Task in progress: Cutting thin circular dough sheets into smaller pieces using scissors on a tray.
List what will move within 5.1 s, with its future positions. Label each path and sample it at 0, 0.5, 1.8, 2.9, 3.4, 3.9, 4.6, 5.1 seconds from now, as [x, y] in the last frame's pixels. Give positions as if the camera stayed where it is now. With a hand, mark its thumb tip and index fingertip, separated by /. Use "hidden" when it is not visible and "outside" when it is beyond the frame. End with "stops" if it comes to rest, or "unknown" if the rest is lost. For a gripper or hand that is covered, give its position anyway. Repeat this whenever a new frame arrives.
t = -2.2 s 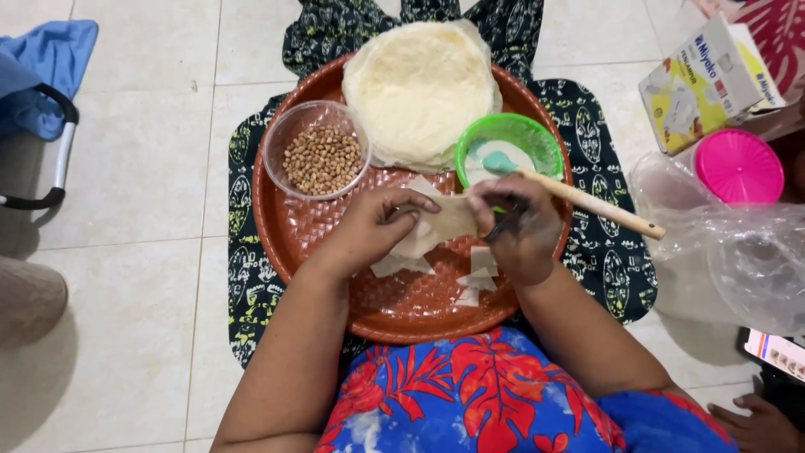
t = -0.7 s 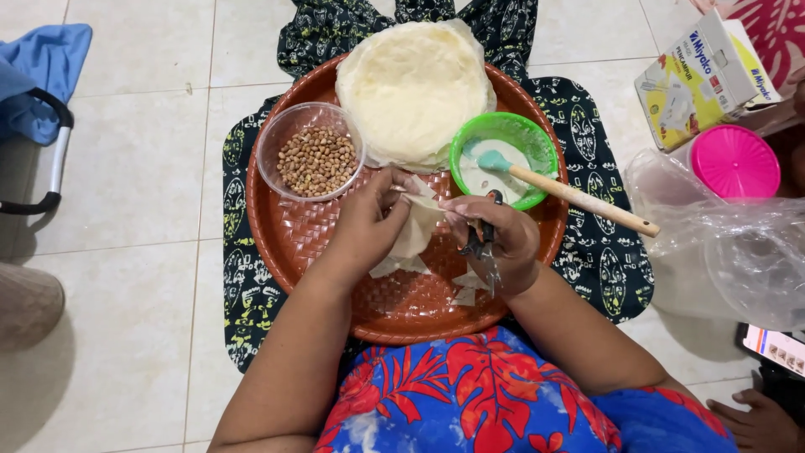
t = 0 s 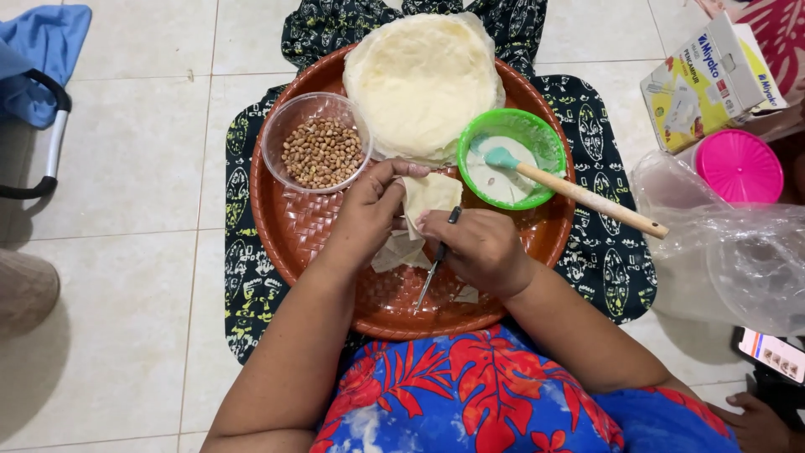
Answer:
black-handled scissors: [439, 255] [434, 256] [522, 192] [525, 203] [533, 192] [527, 185] [525, 183] [517, 188]
folded piece of thin dough sheet: [430, 200] [429, 196] [444, 210] [443, 208] [447, 208] [445, 210] [448, 203] [448, 195]
left hand: [397, 188]/[416, 172] [392, 190]/[411, 173] [424, 190]/[426, 175] [424, 194]/[433, 182] [425, 197]/[433, 188] [428, 196]/[432, 186] [439, 226]/[449, 188] [442, 232]/[450, 168]
right hand: [427, 224]/[422, 226] [416, 232]/[419, 222] [473, 185]/[495, 173] [469, 188]/[495, 178] [476, 185]/[503, 171] [473, 186]/[503, 161] [466, 193]/[497, 154] [463, 201]/[489, 160]

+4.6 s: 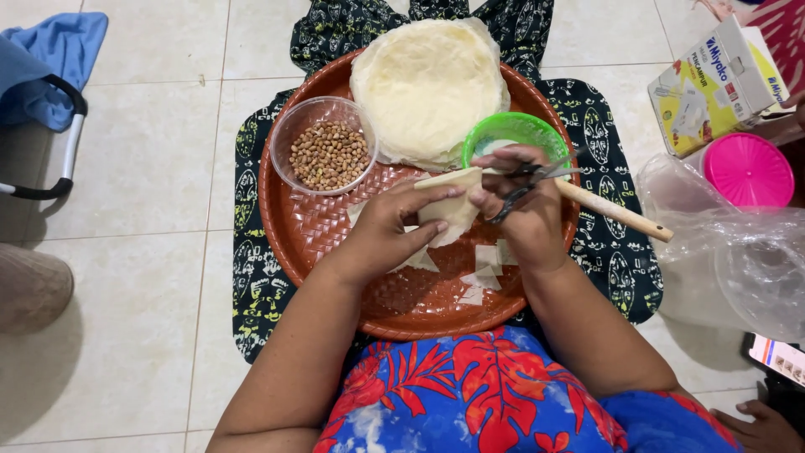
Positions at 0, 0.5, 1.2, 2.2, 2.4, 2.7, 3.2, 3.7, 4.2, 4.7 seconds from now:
black-handled scissors: [527, 184] [519, 189] [520, 192] [478, 196] [463, 206] [455, 213] [452, 234] stops
folded piece of thin dough sheet: [450, 204] [450, 196] [451, 194] [410, 160] [404, 161] [386, 158] [408, 164] [411, 160] stops
left hand: [441, 226]/[451, 189] [444, 233]/[452, 169] [442, 229]/[445, 164] [414, 194]/[399, 127] [407, 187]/[389, 130] [394, 181]/[364, 125] [423, 198]/[398, 132] [426, 198]/[398, 128] [425, 196]/[397, 127] [424, 196]/[391, 126]
right hand: [468, 193]/[499, 155] [466, 202]/[491, 161] [467, 200]/[494, 161] [439, 212]/[471, 166] [433, 224]/[458, 184] [433, 248]/[440, 192] [442, 275]/[438, 253] [440, 271]/[436, 246] stops

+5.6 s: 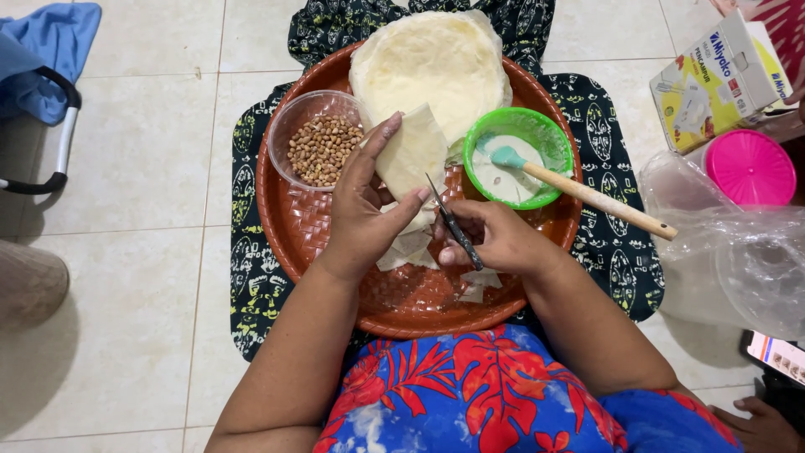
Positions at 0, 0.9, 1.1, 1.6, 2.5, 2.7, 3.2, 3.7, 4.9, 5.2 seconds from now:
left hand: [426, 193]/[394, 120] [422, 188]/[391, 123] [423, 190]/[392, 120] [425, 192]/[392, 120] [413, 183]/[391, 126] [413, 185]/[392, 127] [419, 189]/[395, 127] [417, 190]/[388, 122] [422, 193]/[393, 119] [427, 196]/[399, 122]

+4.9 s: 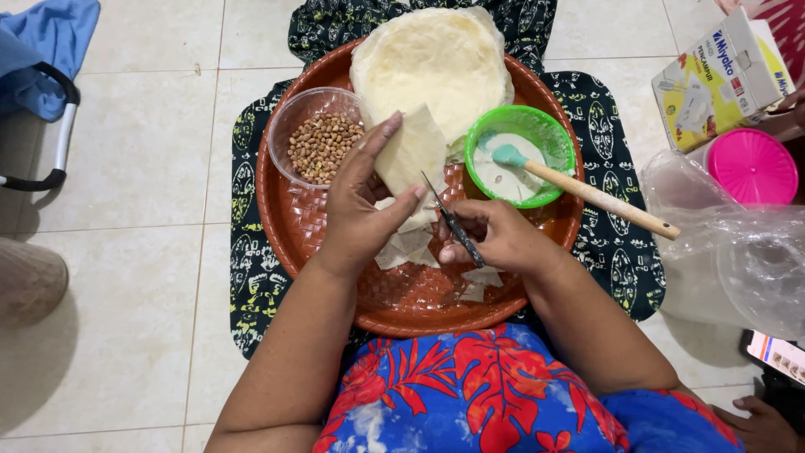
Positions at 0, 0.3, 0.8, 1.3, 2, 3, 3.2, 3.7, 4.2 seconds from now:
folded piece of thin dough sheet: [411, 154] [414, 155] [407, 159] [408, 160] [413, 162] [417, 169] [417, 170] [425, 180] [422, 177]
left hand: [424, 191]/[395, 116] [429, 194]/[402, 120] [411, 180]/[391, 123] [413, 179]/[388, 123] [416, 182]/[394, 121] [414, 174]/[406, 162] [413, 173]/[408, 165] [420, 182]/[417, 176] [417, 180]/[418, 174]

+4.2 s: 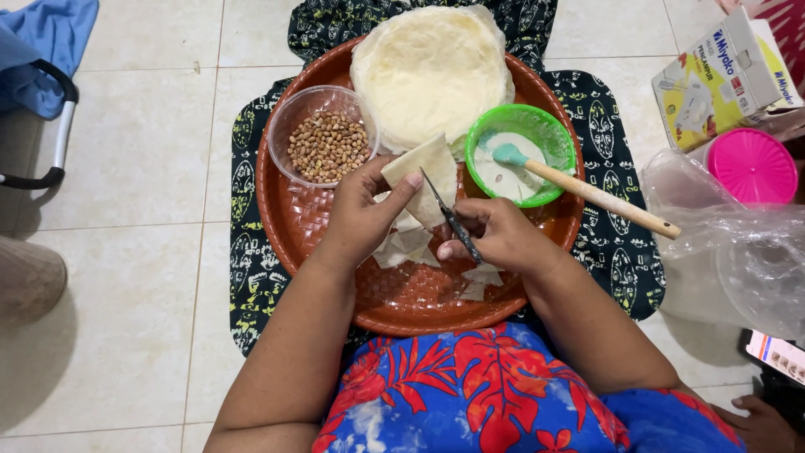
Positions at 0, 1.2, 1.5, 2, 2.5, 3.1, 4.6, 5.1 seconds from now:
black-handled scissors: [452, 216] [454, 217] [455, 215] [458, 214] [492, 206] [492, 210] [503, 179] [496, 179]
folded piece of thin dough sheet: [424, 176] [433, 189] [433, 190] [431, 199] [435, 192] [432, 201] [444, 184] [439, 180]
left hand: [419, 180]/[420, 174] [425, 185]/[427, 183] [426, 183]/[427, 182] [429, 180]/[428, 179] [427, 185]/[431, 188] [431, 194]/[433, 194] [418, 195]/[434, 162] [444, 191]/[432, 119]
right hand: [437, 254]/[450, 239] [441, 252]/[463, 241] [441, 253]/[463, 243] [446, 245]/[457, 231] [451, 214]/[465, 170] [451, 224]/[463, 198] [469, 194]/[485, 157] [464, 190]/[480, 158]

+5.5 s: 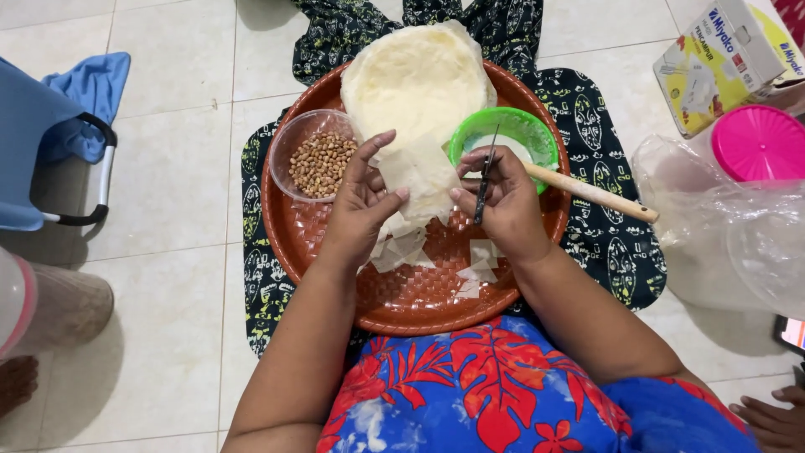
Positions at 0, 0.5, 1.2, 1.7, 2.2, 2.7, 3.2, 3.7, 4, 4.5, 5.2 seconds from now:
black-handled scissors: [485, 180] [465, 211] [438, 227] [436, 224] [438, 221] [438, 217] stops
folded piece of thin dough sheet: [419, 179] [385, 150] [392, 162] [386, 161] [395, 168] [405, 175] [411, 180] [412, 181] [416, 183] [419, 186] [412, 193]
left hand: [404, 193]/[385, 136] [399, 183]/[378, 138] [404, 199]/[386, 143] [399, 197]/[376, 135] [406, 202]/[384, 135] [414, 210]/[391, 137] [417, 217]/[391, 130] [422, 217]/[388, 123] [423, 223]/[395, 133] stops
right hand: [458, 191]/[470, 160] [441, 230]/[441, 187] [429, 264]/[428, 245] [429, 259]/[434, 246] [430, 255]/[435, 243] [430, 252]/[435, 239] [430, 249]/[441, 238] stops

